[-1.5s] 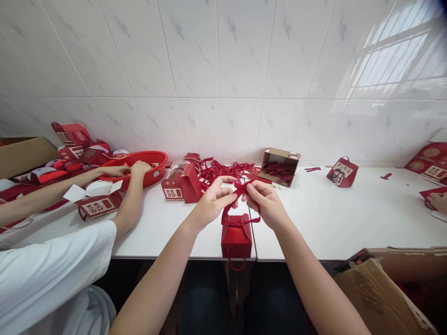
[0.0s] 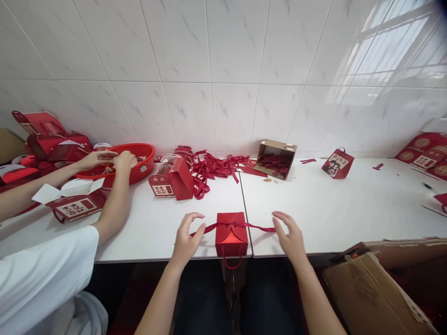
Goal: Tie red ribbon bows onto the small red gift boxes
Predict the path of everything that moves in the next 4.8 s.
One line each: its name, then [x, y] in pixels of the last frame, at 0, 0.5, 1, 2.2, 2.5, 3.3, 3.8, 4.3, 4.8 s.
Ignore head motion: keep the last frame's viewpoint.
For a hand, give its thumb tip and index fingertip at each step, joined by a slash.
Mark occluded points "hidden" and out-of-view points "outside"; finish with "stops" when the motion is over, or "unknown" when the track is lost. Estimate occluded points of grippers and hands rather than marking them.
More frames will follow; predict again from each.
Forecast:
small red gift box with cord handle: [231, 234] [232, 235] [232, 236] [236, 245] [236, 246] [233, 244] [229, 245] [292, 207] [374, 171]
red satin bow ribbon: [232, 225] [230, 228] [232, 229] [234, 231] [235, 231] [230, 236] [227, 236] [291, 196] [377, 163]
left hand: [203, 223]/[203, 219] [222, 223]/[218, 219] [219, 222]/[208, 220] [228, 233]/[240, 227] [231, 233]/[241, 235] [220, 228]/[216, 238] [211, 231]/[209, 236] [195, 215]/[190, 207] [188, 180]/[160, 173]
right hand: [275, 220]/[273, 214] [236, 236]/[237, 212] [247, 223]/[248, 217] [235, 233]/[235, 237] [238, 240]/[239, 239] [253, 237]/[255, 238] [250, 240]/[252, 238] [282, 219]/[317, 212] [286, 225]/[299, 215]

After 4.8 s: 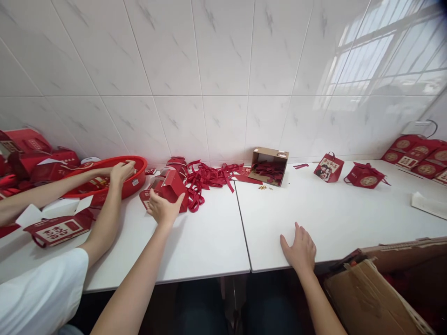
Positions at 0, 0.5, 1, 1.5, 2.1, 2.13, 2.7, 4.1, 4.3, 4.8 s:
tapered red gift box with window: [172, 190] [194, 208] [229, 256] [225, 269] [223, 256] [224, 255] [222, 253] [204, 209] stops
short dark red handle strap: hidden hidden hidden hidden hidden hidden hidden [222, 235] [209, 245] [211, 247]
left hand: [183, 194]/[153, 189] [189, 207]/[183, 207] [218, 243]/[206, 223] [217, 230]/[215, 239] [215, 236]/[212, 246] [215, 235]/[212, 246] [213, 234]/[211, 245] [226, 235]/[226, 243] [224, 243]/[226, 239] [221, 246]/[229, 235]
right hand: [284, 235]/[297, 224] [268, 234]/[266, 227] [248, 234]/[245, 227] [236, 232]/[236, 223] [272, 182]/[273, 181] [271, 181]/[273, 180] [271, 174]/[271, 175] [256, 208]/[254, 207] [273, 192]/[274, 190] [271, 188]/[271, 188]

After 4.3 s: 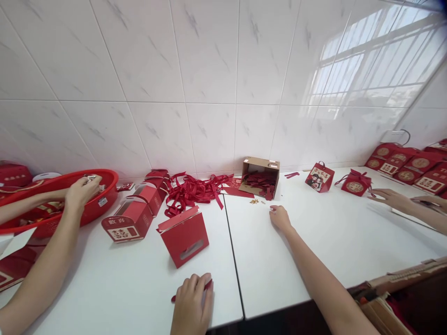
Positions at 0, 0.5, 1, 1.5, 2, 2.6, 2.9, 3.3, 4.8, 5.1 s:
short dark red handle strap: [192, 291] [194, 292] [185, 294] [181, 319] outside outside outside outside outside outside
small gold pin fastener: hidden hidden [268, 205] [221, 309] outside outside outside outside outside outside
left hand: [211, 286]/[214, 278] [208, 289]/[218, 271] [198, 281]/[204, 292] [193, 320]/[199, 309] outside outside outside outside outside outside
right hand: [267, 208]/[268, 206] [264, 203]/[265, 203] [268, 207]/[266, 205] [221, 322]/[221, 313] outside outside outside outside outside outside

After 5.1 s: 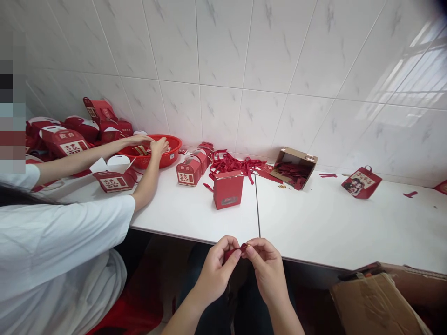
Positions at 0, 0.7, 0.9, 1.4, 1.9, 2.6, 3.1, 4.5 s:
tapered red gift box with window: [228, 190] [228, 190] [228, 190] [227, 190] [250, 232] [243, 232] [247, 231] [245, 239]
short dark red handle strap: [236, 251] [234, 255] [233, 253] [235, 248] [240, 234] [232, 228] [242, 238] [231, 243]
small gold pin fastener: [244, 248] [245, 250] [243, 251] [251, 248] [263, 229] [249, 217] [249, 218] hidden
left hand: [240, 250]/[240, 253] [241, 252]/[240, 256] [239, 254]/[241, 258] [224, 186]/[209, 167] [240, 208]/[245, 206] [239, 220]/[245, 218] [240, 222]/[239, 215] [212, 241]/[218, 243]
right hand: [247, 247]/[247, 245] [243, 254]/[249, 245] [244, 254]/[246, 251] [249, 253]/[252, 256] [263, 231]/[265, 233] [252, 217]/[252, 216] [249, 220]/[250, 220] [249, 247]/[261, 245]

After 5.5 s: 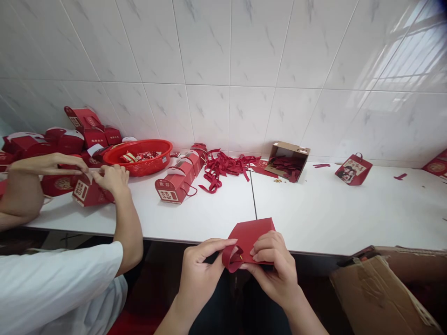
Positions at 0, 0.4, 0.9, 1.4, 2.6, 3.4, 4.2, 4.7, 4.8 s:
tapered red gift box with window: [251, 240] [251, 242] [251, 243] [253, 244] [256, 250] [252, 249] [249, 264] [241, 255] [240, 255]
short dark red handle strap: [232, 258] [234, 256] [234, 253] [233, 254] [237, 259] [238, 283] [245, 281] [239, 288] [241, 294]
left hand: [231, 250]/[236, 243] [235, 248]/[240, 241] [235, 247]/[238, 242] [236, 247]/[238, 243] [243, 255]/[245, 253] [244, 278]/[244, 278] [239, 276]/[250, 276] [232, 280]/[239, 270] [232, 279]/[238, 278]
right hand: [244, 262]/[255, 262] [246, 260]/[258, 260] [246, 260]/[258, 260] [247, 263]/[259, 262] [247, 263]/[259, 264] [251, 274]/[262, 275] [250, 266]/[243, 249] [250, 270]/[241, 273] [250, 273]/[242, 278]

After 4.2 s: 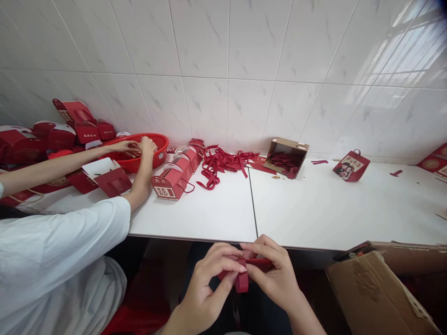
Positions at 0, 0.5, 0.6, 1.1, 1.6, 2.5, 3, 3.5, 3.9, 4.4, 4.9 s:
tapered red gift box with window: [246, 263] [237, 256] [235, 256] [231, 258] [230, 254] [230, 256] [236, 262] [312, 189] [328, 174] stops
short dark red handle strap: [242, 278] [236, 286] [238, 292] [241, 303] [242, 290] [237, 288] [217, 261] hidden hidden hidden hidden
long red satin ribbon: hidden hidden hidden hidden hidden [206, 182] [206, 182] [206, 182] [206, 182] [230, 211] [231, 222]
left hand: [235, 274]/[247, 274] [228, 278]/[236, 268] [229, 276]/[235, 276] [238, 279]/[242, 281] [231, 271]/[242, 274] [227, 271]/[241, 270] [226, 260]/[226, 261] [219, 234]/[213, 221] [214, 202]/[211, 192] [231, 219]/[233, 225] [205, 236]/[206, 242]
right hand: [247, 263]/[240, 247] [247, 267]/[238, 271] [246, 271]/[239, 277] [250, 276]/[243, 287] [246, 276]/[240, 265] [247, 272]/[251, 282] [244, 290]/[242, 250] unknown

